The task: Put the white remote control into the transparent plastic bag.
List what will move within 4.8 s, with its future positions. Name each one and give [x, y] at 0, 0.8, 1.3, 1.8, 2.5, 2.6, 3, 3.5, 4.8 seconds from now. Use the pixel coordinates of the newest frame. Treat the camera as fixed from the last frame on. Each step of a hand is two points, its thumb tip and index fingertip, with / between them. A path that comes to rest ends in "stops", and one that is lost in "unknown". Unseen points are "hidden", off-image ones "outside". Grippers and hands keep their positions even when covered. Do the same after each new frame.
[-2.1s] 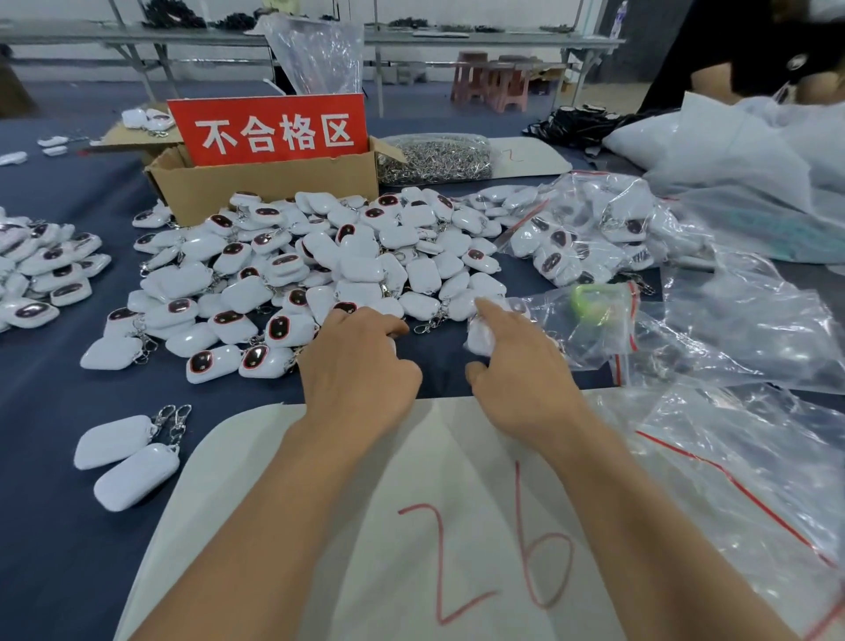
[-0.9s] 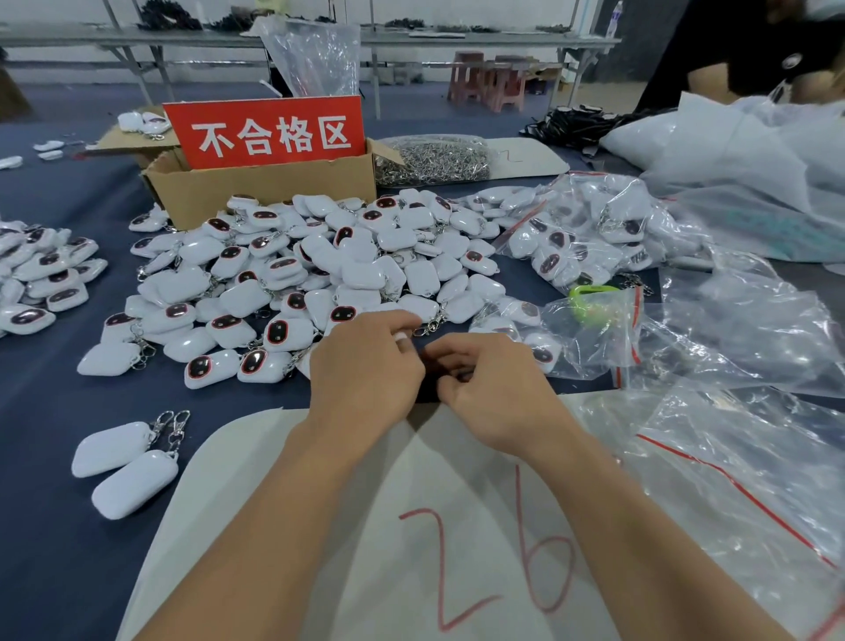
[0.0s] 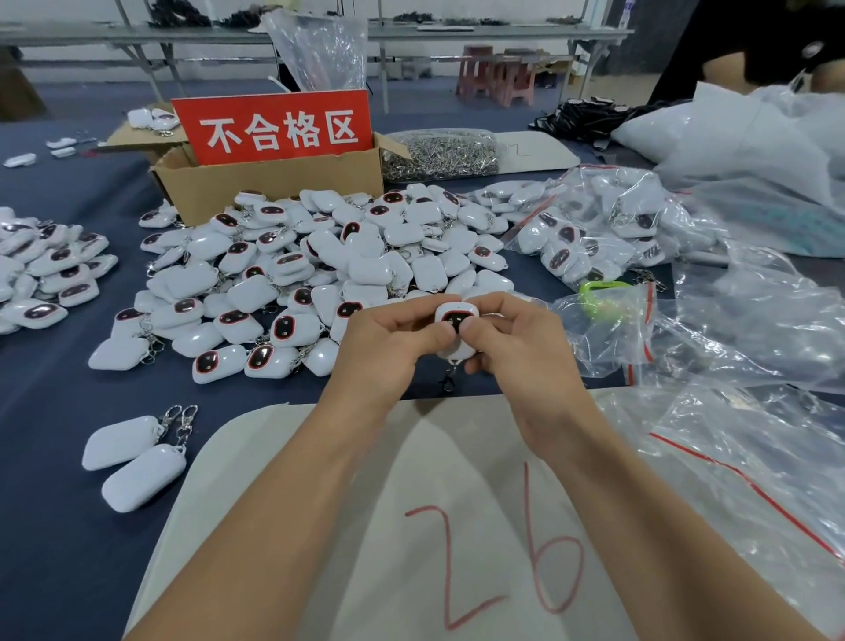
white remote control with keychain: [457, 330] [444, 327] [453, 325] [461, 315] [454, 304] [454, 305] [457, 320] [458, 321] [534, 389]
transparent zip bag with red seal: [594, 328] [594, 328] [594, 328] [594, 328] [594, 328] [594, 328] [594, 328] [594, 328] [528, 340]
left hand: [445, 332]/[459, 303] [440, 311]/[456, 300] [450, 312]/[454, 288] [448, 320]/[449, 305] [433, 294]/[445, 278] [428, 291]/[442, 274] [443, 279]/[439, 343] [419, 282]/[440, 354] [513, 348]/[512, 380]
right hand: [462, 326]/[452, 319] [453, 336]/[445, 319] [456, 338]/[449, 308] [464, 321]/[467, 304] [482, 336]/[460, 270] [469, 335]/[459, 275] [461, 311]/[471, 351] [446, 338]/[446, 295] [534, 388]/[520, 393]

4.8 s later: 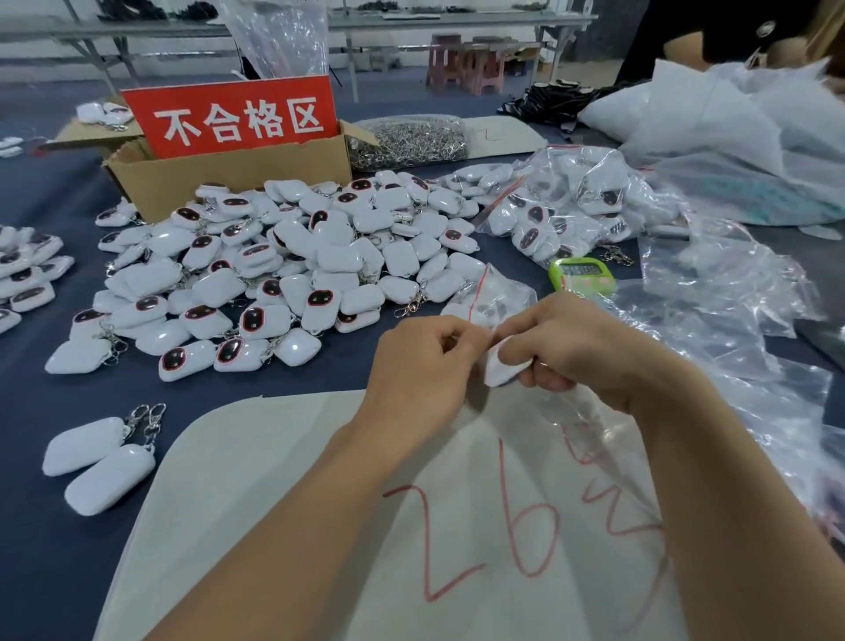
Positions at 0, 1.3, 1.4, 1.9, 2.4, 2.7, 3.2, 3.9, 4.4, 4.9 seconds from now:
white remote control with keychain: [506, 363] [553, 316] [561, 301] [560, 308] stops
white remote control with keychain: [362, 299] [362, 299] [362, 299] [370, 297] [377, 296] [382, 308] [403, 304] [423, 323] [432, 322] [430, 326]
transparent zip bag with red seal: [492, 311] [532, 302] [533, 301] [562, 307] stops
left hand: [485, 326]/[485, 358] [488, 305]/[492, 315] [451, 293]/[451, 311] [408, 317]/[383, 277] [387, 321]/[368, 273] [375, 312]/[382, 301] [390, 282]/[422, 314] [413, 332]/[433, 296] [423, 331]/[437, 296] [425, 315]/[431, 296]
right hand: [508, 365]/[495, 370] [561, 300]/[582, 269] [580, 308]/[602, 267] [473, 334]/[467, 294] [444, 343]/[446, 304] [413, 363]/[387, 334] [411, 314]/[408, 330] [430, 328]/[410, 314] [433, 331]/[426, 314] [429, 358]/[421, 324]

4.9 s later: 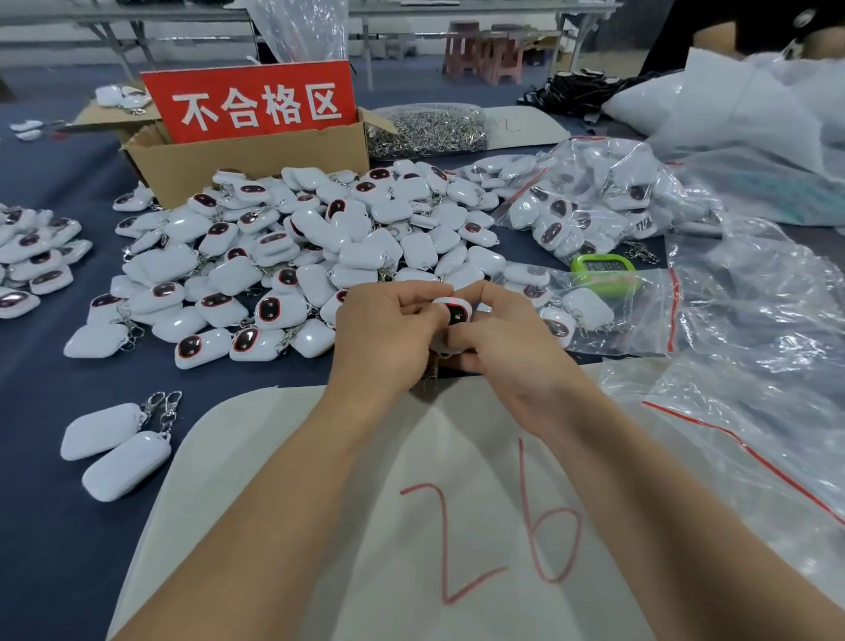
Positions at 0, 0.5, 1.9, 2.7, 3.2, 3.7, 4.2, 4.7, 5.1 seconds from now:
white remote control with keychain: [450, 321] [459, 313] [437, 304] [444, 309] [541, 265] [561, 289] [577, 308] [574, 313] [563, 297]
transparent zip bag with red seal: [591, 309] [591, 309] [591, 309] [591, 309] [591, 309] [583, 315] [548, 307] [542, 307] [546, 284]
left hand: [444, 309]/[451, 290] [456, 302]/[460, 286] [406, 279]/[419, 282] [432, 285]/[441, 286] [458, 308]/[464, 287] [504, 340]/[479, 295] [539, 353]/[525, 334] [525, 351]/[519, 332] [533, 291]/[527, 310]
right hand: [447, 354]/[441, 319] [455, 338]/[446, 308] [433, 319]/[429, 333] [433, 328]/[411, 297] [539, 255]/[532, 272] [660, 300]/[653, 306] [588, 301]/[603, 318] [596, 284]/[633, 307] [551, 297]/[586, 339]

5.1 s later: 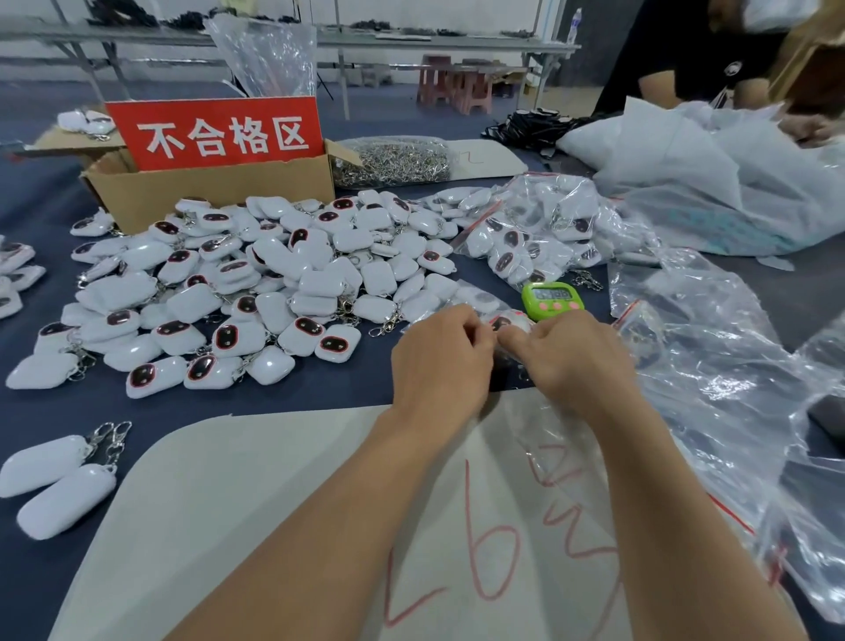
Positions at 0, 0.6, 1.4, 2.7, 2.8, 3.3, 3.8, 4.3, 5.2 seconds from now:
white remote control with keychain: [338, 342] [347, 342] [359, 341] [399, 339] [397, 339] [395, 338] [396, 318] [398, 319] [402, 335]
transparent zip bag with red seal: [490, 315] [531, 349] stops
left hand: [483, 319]/[479, 337] [351, 321]/[364, 306] [352, 330]/[358, 344] [393, 338]/[406, 316] [392, 335]/[403, 315] [392, 330]/[404, 313] [394, 320]/[392, 309] [392, 327]/[401, 308] [386, 305]/[383, 363]
right hand: [501, 324]/[535, 363] [571, 301]/[534, 265] [400, 376]/[373, 360] [401, 340]/[378, 336] [398, 337]/[371, 331] [384, 356]/[373, 342] [403, 332]/[405, 320] [423, 326]/[414, 315] [405, 315]/[404, 330]

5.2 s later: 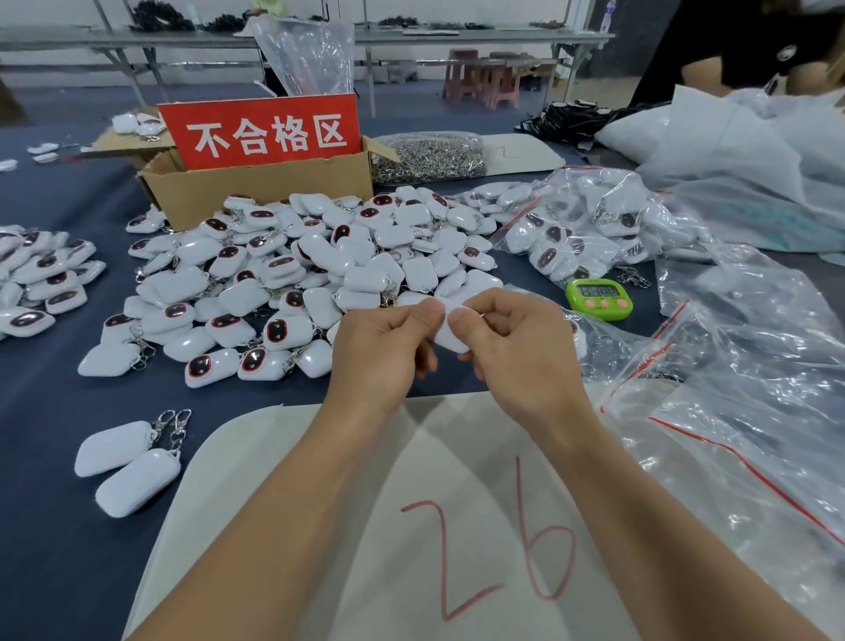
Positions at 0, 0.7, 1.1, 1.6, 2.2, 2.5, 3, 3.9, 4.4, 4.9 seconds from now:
white remote control with keychain: [452, 329] [572, 323] [610, 331] [625, 352] [589, 332] [558, 352] [543, 337] [561, 371] [585, 345] [585, 345]
transparent zip bag with red seal: [611, 352] [551, 349] [557, 332] [573, 344] [560, 326] [549, 310] [550, 309] [552, 342] [538, 333] [534, 329]
left hand: [433, 299]/[431, 357] [563, 399]/[550, 401] [590, 415]/[590, 376] [621, 412]/[578, 407] [547, 359]/[570, 342] [547, 342]/[562, 323] [519, 327]/[539, 315] [542, 378]/[525, 329] [501, 369]/[528, 351] [424, 313]/[440, 321]
right hand: [454, 310]/[452, 324] [610, 289]/[628, 323] [644, 293]/[643, 320] [653, 310]/[656, 346] [600, 319]/[590, 348] [549, 328]/[546, 364] [541, 353]/[520, 358] [610, 349]/[589, 355] [531, 354]/[542, 314] [558, 334]/[549, 290]

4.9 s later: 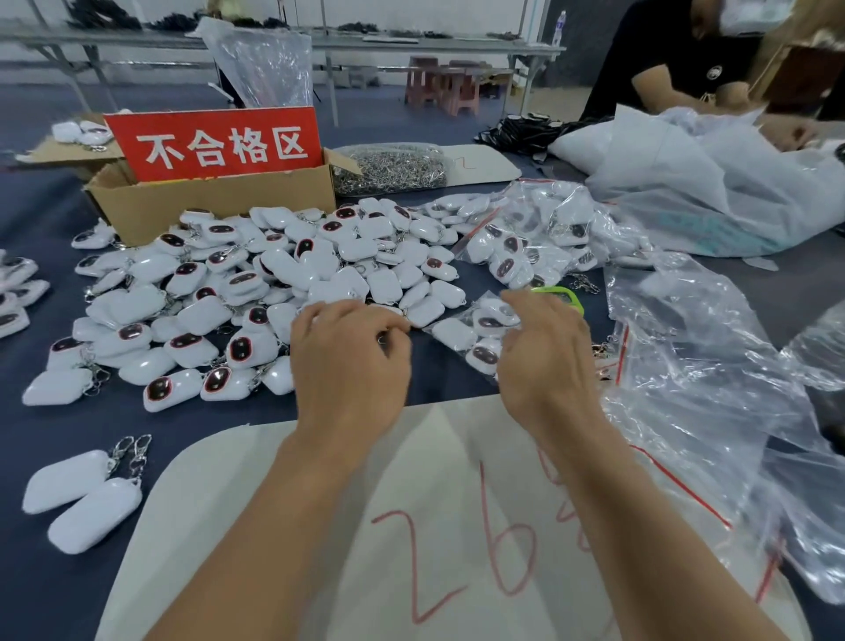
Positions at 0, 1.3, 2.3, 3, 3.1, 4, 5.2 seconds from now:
white remote control with keychain: hidden [436, 355] [426, 356] [425, 353] [426, 353] [435, 337] [579, 349]
transparent zip bag with red seal: [491, 340] [542, 354] stops
left hand: [388, 327]/[404, 334] [420, 334]/[423, 325] [422, 357]/[435, 328] [426, 352]/[434, 328] [428, 352]/[433, 327] [421, 370]/[444, 300] [557, 404]/[537, 392]
right hand: [515, 342]/[506, 300] [428, 363]/[418, 330] [430, 360]/[415, 355] [418, 377]/[409, 351] [425, 377]/[410, 349] [447, 331]/[444, 317] [588, 314]/[608, 348]

